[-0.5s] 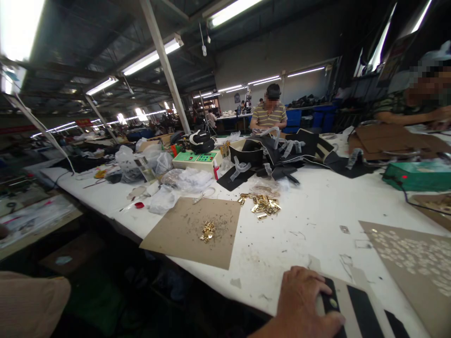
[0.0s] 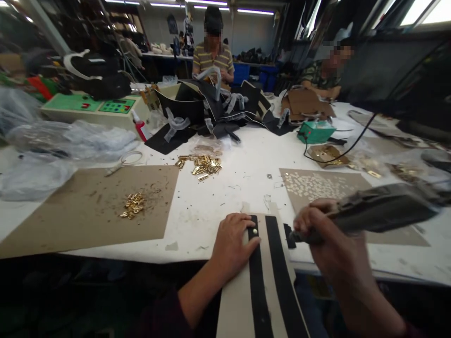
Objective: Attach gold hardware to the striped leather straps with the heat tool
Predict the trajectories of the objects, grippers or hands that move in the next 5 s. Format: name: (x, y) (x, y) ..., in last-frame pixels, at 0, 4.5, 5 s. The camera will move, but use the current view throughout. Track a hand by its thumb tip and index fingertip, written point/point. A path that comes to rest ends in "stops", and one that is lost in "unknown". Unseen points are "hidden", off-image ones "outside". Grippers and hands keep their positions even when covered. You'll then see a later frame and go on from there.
right hand: (313, 212)/(316, 214) (136, 225)/(134, 224) (239, 205)/(238, 204)

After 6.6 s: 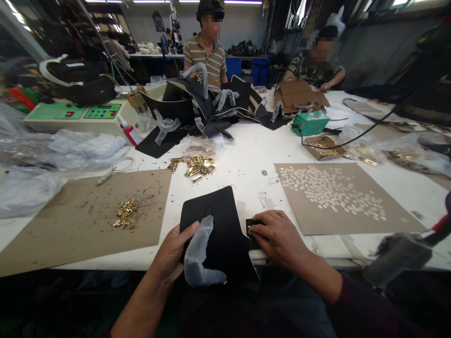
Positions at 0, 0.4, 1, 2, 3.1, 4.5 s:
beige and black striped leather panel with wrapped handle: (218, 239) (217, 238) (212, 250) (275, 332) (258, 278) (259, 259)
left hand: (202, 222)/(204, 214) (201, 222)/(203, 214) (199, 242)/(199, 226) (262, 303)/(249, 268) (245, 231)/(245, 231) (248, 230)/(248, 221)
right hand: (253, 232)/(249, 232) (253, 232)/(249, 233) (271, 237)/(263, 229) (284, 286)/(268, 286) (258, 227)/(258, 224) (320, 205)/(318, 201)

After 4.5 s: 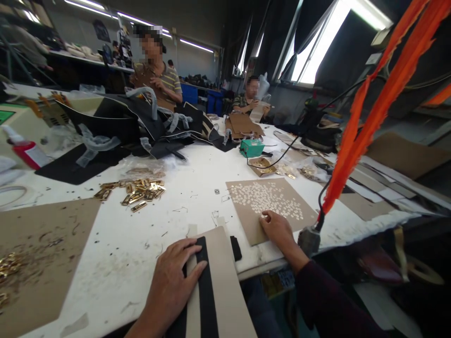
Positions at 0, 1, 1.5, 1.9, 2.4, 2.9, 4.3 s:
beige and black striped leather panel with wrapped handle: (211, 291) (207, 327) (210, 331) (212, 329) (211, 318) (212, 330) (206, 316)
gray corded heat tool: (309, 241) (309, 241) (309, 241) (309, 241) (311, 246) (281, 227) (216, 216)
small round metal backing washer: (263, 216) hidden hidden (203, 258) stops
left hand: (200, 259)/(201, 248) (203, 268)/(202, 255) (204, 267)/(203, 255) (204, 267)/(203, 254) (203, 261)/(203, 250) (203, 267)/(204, 255) (205, 264)/(204, 258)
right hand: (263, 218)/(263, 214) (214, 251)/(215, 258) (205, 257)/(207, 262) (220, 253)/(220, 247) (302, 257)/(310, 256) (270, 231)/(267, 232) (188, 243)/(196, 244)

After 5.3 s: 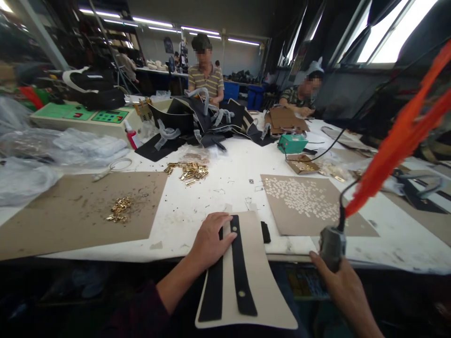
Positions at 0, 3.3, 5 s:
beige and black striped leather panel with wrapped handle: (240, 272) (156, 105) hidden
right hand: (312, 250)/(320, 257) (176, 118)/(182, 97) unknown

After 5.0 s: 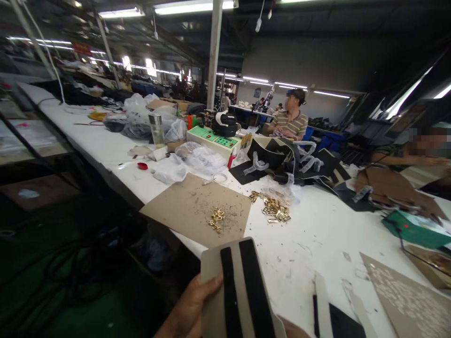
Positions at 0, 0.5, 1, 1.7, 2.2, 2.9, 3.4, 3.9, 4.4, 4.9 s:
beige leather panel with two black straps: (236, 296) (202, 321) (244, 320) outside outside outside outside outside outside outside
small gold hardware fitting: hidden (219, 232) (264, 233) (340, 310) (336, 308) stops
left hand: (224, 277)/(232, 272) (193, 305)/(203, 296) (235, 290)/(240, 284) (304, 286)/(298, 277) (307, 287)/(300, 277) (303, 286)/(297, 277) (301, 285)/(296, 276) (306, 289)/(300, 278) outside outside

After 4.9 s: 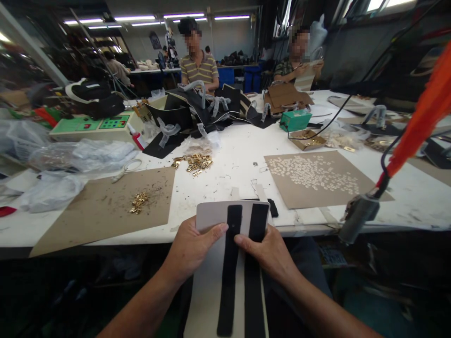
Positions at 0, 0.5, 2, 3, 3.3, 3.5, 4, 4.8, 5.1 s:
beige leather panel with two black straps: (230, 272) (231, 270) (247, 243) (249, 240) (243, 246) (241, 240) (246, 234) stops
left hand: (229, 224)/(226, 219) (231, 222)/(229, 217) (236, 208)/(238, 208) (237, 207)/(232, 197) (233, 225)/(232, 226) (233, 217)/(233, 219) (235, 204)/(237, 205) (235, 205)/(235, 201) (237, 206)/(238, 190)
right hand: (235, 238)/(238, 224) (250, 238)/(244, 225) (247, 206)/(253, 210) (249, 205)/(252, 208) (246, 221)/(246, 226) (244, 215)/(245, 220) (248, 205)/(248, 206) stops

